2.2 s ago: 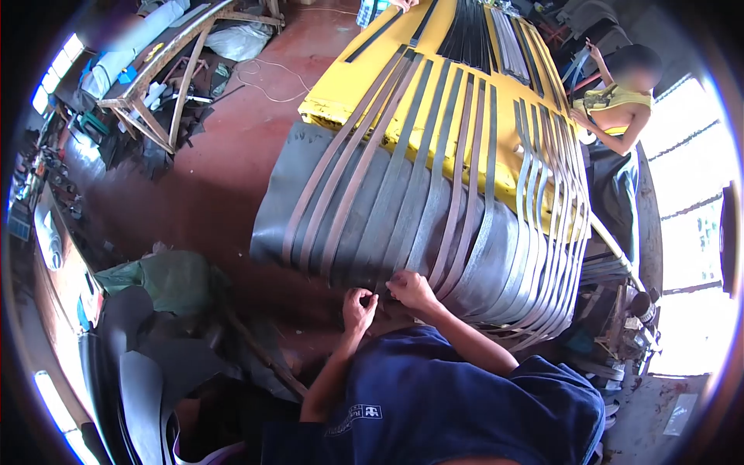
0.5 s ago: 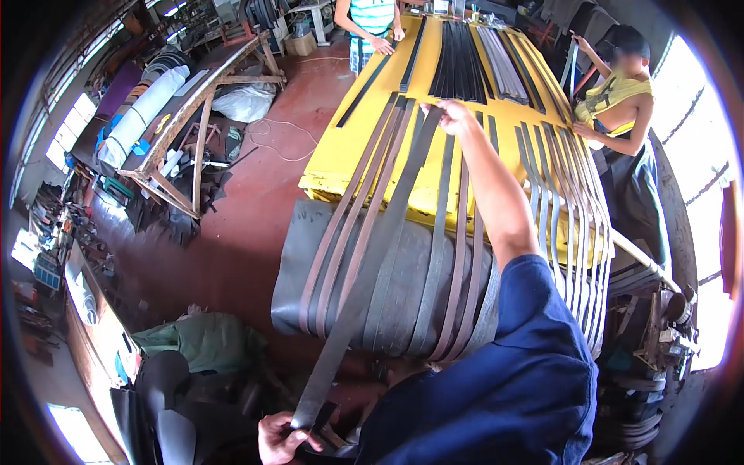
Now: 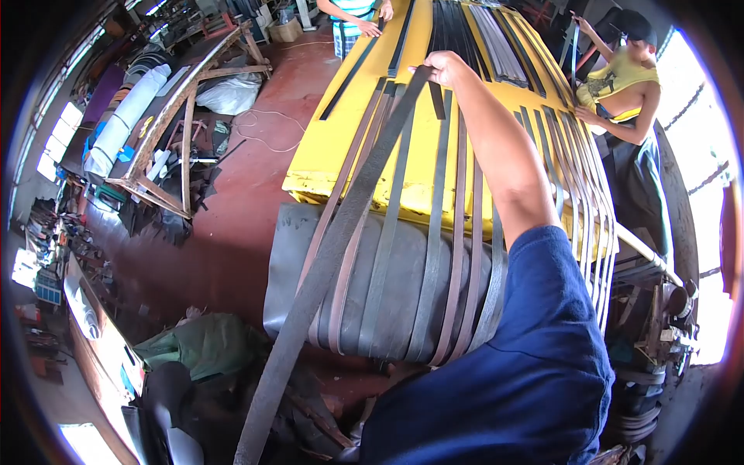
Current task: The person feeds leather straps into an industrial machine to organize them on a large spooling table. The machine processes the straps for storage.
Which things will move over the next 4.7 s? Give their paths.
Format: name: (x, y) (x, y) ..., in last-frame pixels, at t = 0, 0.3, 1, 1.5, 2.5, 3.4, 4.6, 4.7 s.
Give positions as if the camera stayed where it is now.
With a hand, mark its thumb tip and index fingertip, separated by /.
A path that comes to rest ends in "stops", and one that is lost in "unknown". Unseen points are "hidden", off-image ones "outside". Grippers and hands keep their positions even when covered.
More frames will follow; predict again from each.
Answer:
dark grey leather strap: (367, 237) (365, 227) (361, 208) (375, 223) (390, 233) (381, 269) (420, 258) (420, 255)

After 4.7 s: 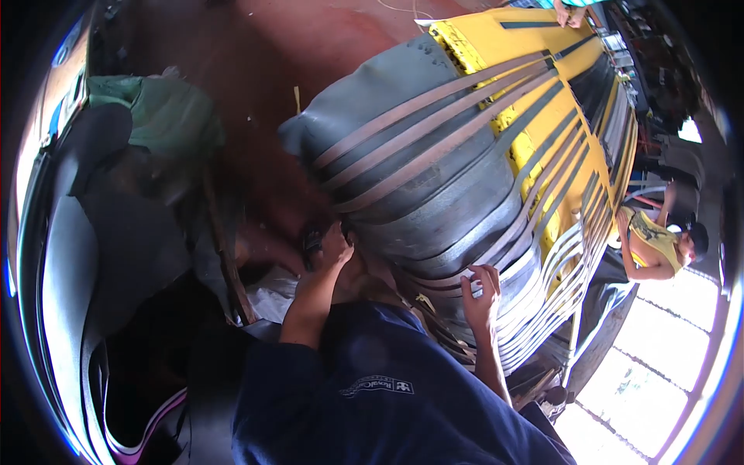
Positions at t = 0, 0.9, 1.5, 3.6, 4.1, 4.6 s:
dark grey leather strap: (463, 184) (495, 141) (495, 141) (495, 141) (495, 141) hidden
dark grey leather strap: (494, 212) (530, 198) (547, 214) hidden hidden hidden
left hand: (351, 236)/(341, 224) (422, 279)/(411, 270) (462, 366)/(468, 350) unknown
right hand: (467, 279)/(473, 268) (445, 266)/(455, 262) (597, 167)/(588, 158) unknown

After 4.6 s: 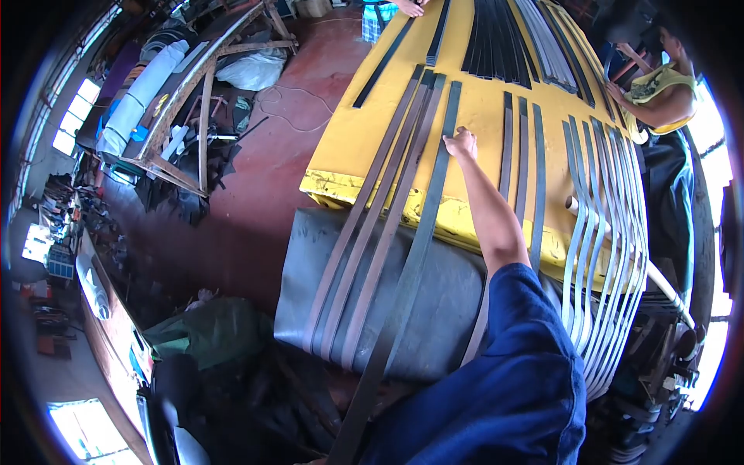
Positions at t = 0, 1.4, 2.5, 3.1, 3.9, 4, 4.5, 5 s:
dark grey leather strap: hidden (369, 385) (320, 389) outside stops
dark grey leather strap: (539, 215) (539, 215) (539, 215) (539, 215) (539, 215) (525, 284) (529, 278) (535, 326)

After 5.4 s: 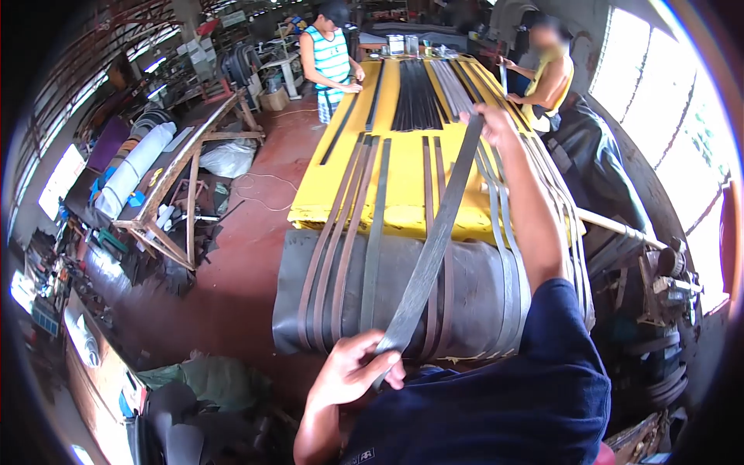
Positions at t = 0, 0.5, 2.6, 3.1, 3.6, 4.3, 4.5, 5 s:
dark grey leather strap: (439, 232) (351, 234) hidden hidden (367, 245) (370, 251) (370, 252) (337, 218)
left hand: (394, 355)/(401, 346) (256, 414)/(255, 379) unknown
right hand: (475, 105)/(472, 108) (422, 59)/(421, 60) unknown

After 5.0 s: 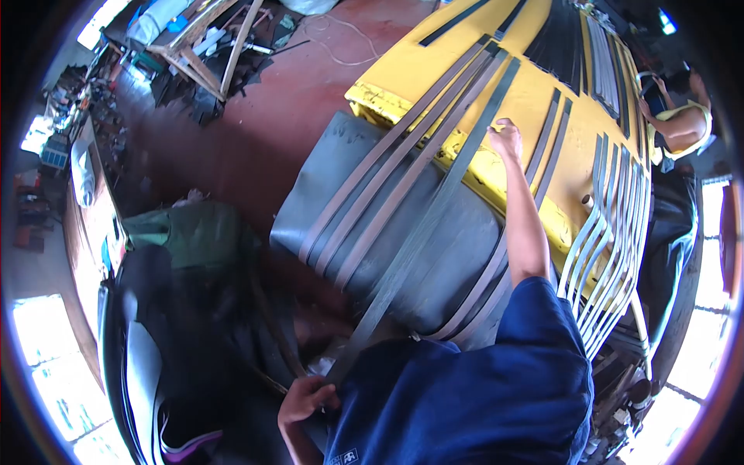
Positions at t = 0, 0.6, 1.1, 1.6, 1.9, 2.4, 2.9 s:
dark grey leather strap: (430, 219) (409, 239) (433, 231) (444, 203) stops
dark grey leather strap: (582, 232) (582, 232) (582, 232) (582, 232) (582, 232) (547, 272) (561, 287)
left hand: (332, 387)/(334, 392) (346, 337)/(341, 334) (358, 306)/(351, 296) (372, 328)/(367, 331) (392, 350)/(385, 349) (446, 385)/(454, 367) (479, 449)/(491, 443)
right hand: (490, 129)/(499, 122) (499, 201)/(506, 193) (509, 284)/(518, 273) (515, 343)/(527, 340) (514, 359)/(532, 360) (511, 363)/(513, 367) (648, 353)/(642, 335)

